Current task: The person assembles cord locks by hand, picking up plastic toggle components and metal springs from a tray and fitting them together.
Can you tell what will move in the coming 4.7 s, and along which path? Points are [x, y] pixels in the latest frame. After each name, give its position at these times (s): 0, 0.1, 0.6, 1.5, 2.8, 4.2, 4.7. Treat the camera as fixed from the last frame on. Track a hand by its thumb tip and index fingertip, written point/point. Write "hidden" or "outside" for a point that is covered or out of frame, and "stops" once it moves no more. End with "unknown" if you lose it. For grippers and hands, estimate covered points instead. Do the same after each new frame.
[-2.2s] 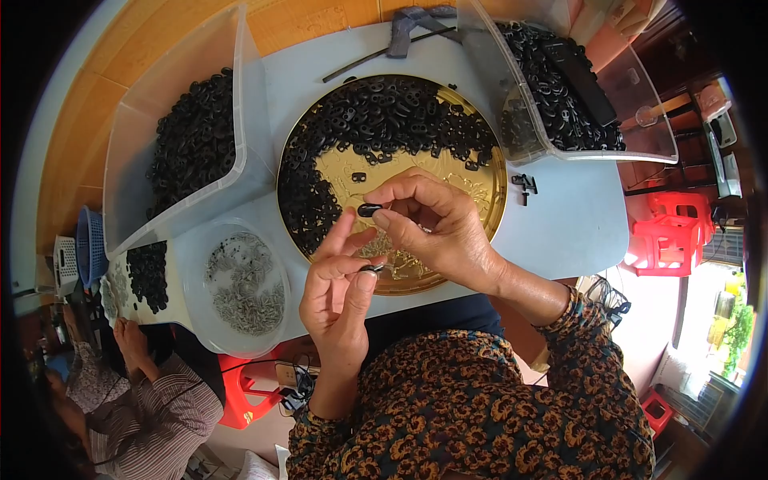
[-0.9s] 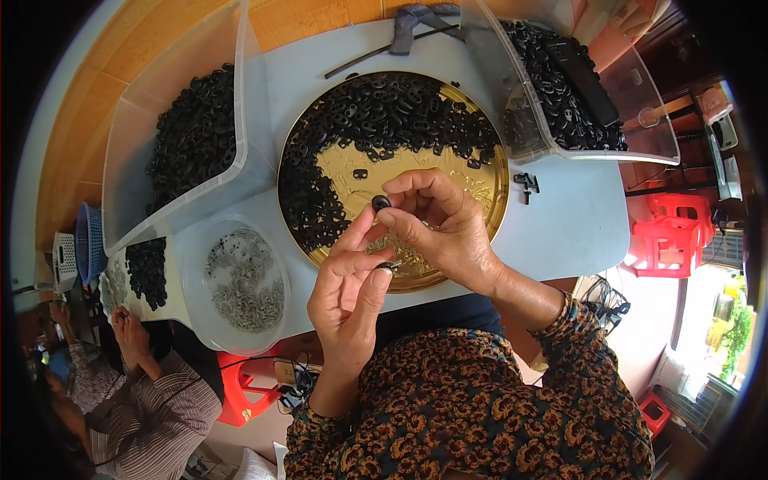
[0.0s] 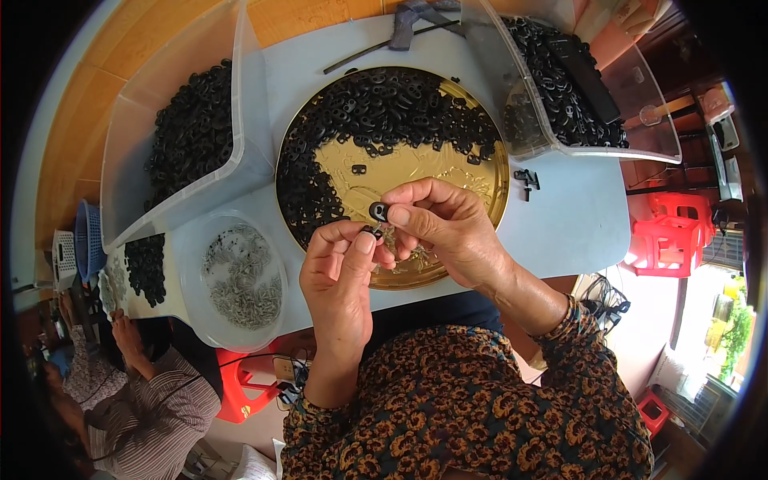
black oval cord lock housing: [379, 211] [378, 214] [379, 211] [379, 217] [384, 251] hidden hidden
left hand: [363, 239]/[364, 227] [364, 239]/[363, 225] [362, 231]/[356, 221] [367, 228]/[362, 221] [401, 267]/[391, 225] [389, 286]/[389, 270] [355, 270]/[361, 255]
right hand: [401, 212]/[386, 201] [398, 216]/[388, 204] [395, 223]/[388, 201] [393, 227]/[382, 204] [402, 243]/[384, 194] [544, 179]/[542, 162] [372, 172]/[376, 162]

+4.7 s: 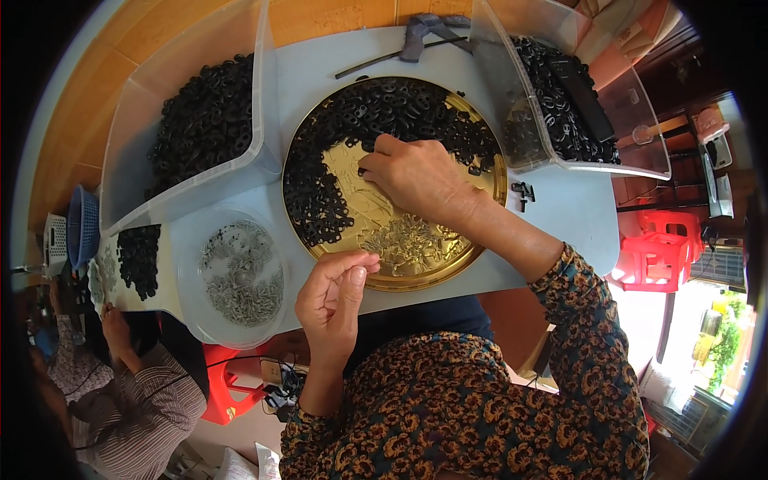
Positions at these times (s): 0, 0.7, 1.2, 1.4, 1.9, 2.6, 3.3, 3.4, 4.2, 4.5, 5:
small black cord lock plunger: [362, 172] [363, 231] [378, 242] [385, 255] [386, 272] [402, 297] [376, 303] [377, 303] [370, 289] [383, 279] [388, 255]
left hand: [359, 270]/[365, 255] [367, 246]/[352, 227] [367, 253]/[361, 244] [373, 263]/[370, 253] [376, 282]/[381, 263] [393, 305]/[393, 292] [372, 310]/[366, 299] [372, 309]/[367, 297] [363, 295]/[358, 283] [379, 287]/[373, 274] [380, 261]/[379, 248]
right hand: [377, 177]/[380, 168] [378, 225]/[366, 232] [395, 245]/[390, 241] [399, 268]/[400, 256] [391, 283]/[400, 268] [414, 306]/[416, 292] [454, 238]/[454, 233] [451, 237]/[453, 231] [456, 232]/[462, 226] [459, 228]/[461, 220] [425, 241]/[413, 236]

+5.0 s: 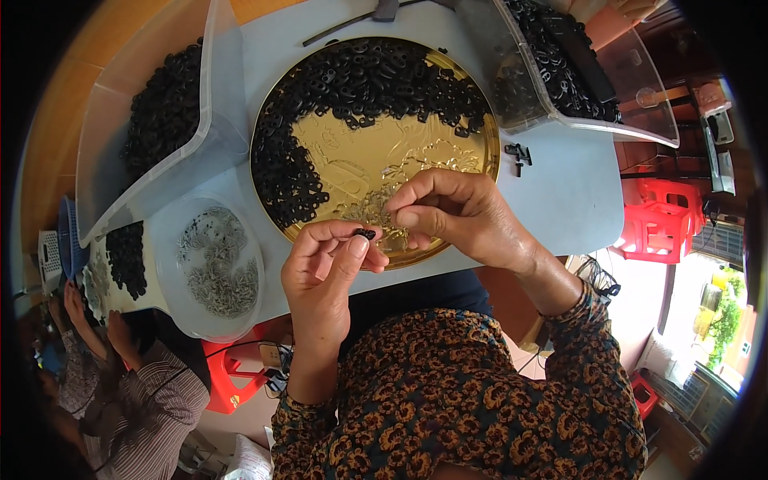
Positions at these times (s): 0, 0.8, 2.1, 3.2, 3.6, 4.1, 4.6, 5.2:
tiny metal spring: [391, 216] [376, 227] [379, 228] stops
left hand: [357, 240]/[356, 226] [367, 242]/[360, 226] stops
right hand: [406, 215]/[394, 210] [390, 222]/[383, 222] [390, 228]/[391, 222] [394, 227]/[395, 222] stops

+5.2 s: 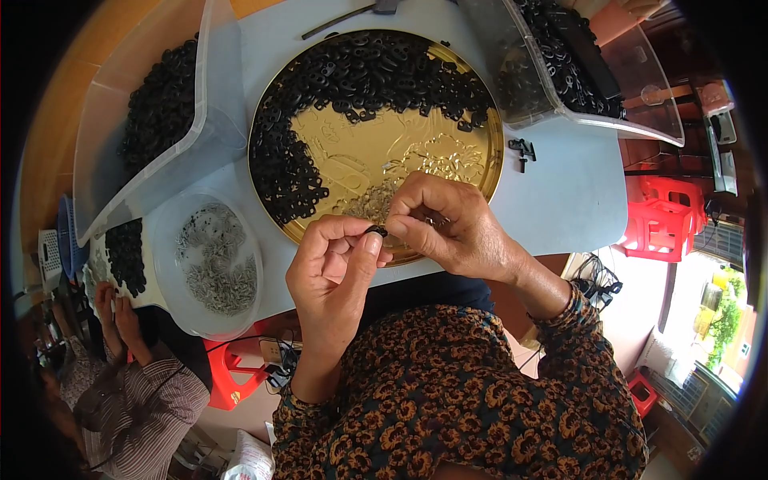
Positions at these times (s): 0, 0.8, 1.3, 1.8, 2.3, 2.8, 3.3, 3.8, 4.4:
small black cord lock plunger: [376, 230] [378, 218] [375, 215] [383, 227] [366, 215] [351, 228] [354, 228] stops
tiny metal spring: [385, 224] [386, 216] [386, 211] [390, 223] [376, 219] [361, 232] [363, 233] stops
black oval cord lock housing: hidden hidden hidden hidden hidden [405, 104] [399, 113] [423, 135] [425, 142]
left hand: [373, 240]/[366, 223] [373, 227]/[370, 215] [371, 223]/[368, 211] [380, 235]/[379, 224] [365, 223]/[362, 211] [348, 236]/[345, 224] [350, 236]/[346, 224] stops
right hand: [397, 225]/[401, 221] [392, 218]/[395, 215] [404, 209]/[404, 203] [399, 226]/[398, 220] [397, 175]/[392, 170] [416, 113]/[418, 101] [410, 123]/[412, 110] [417, 146]/[429, 130] [442, 147]/[438, 134]

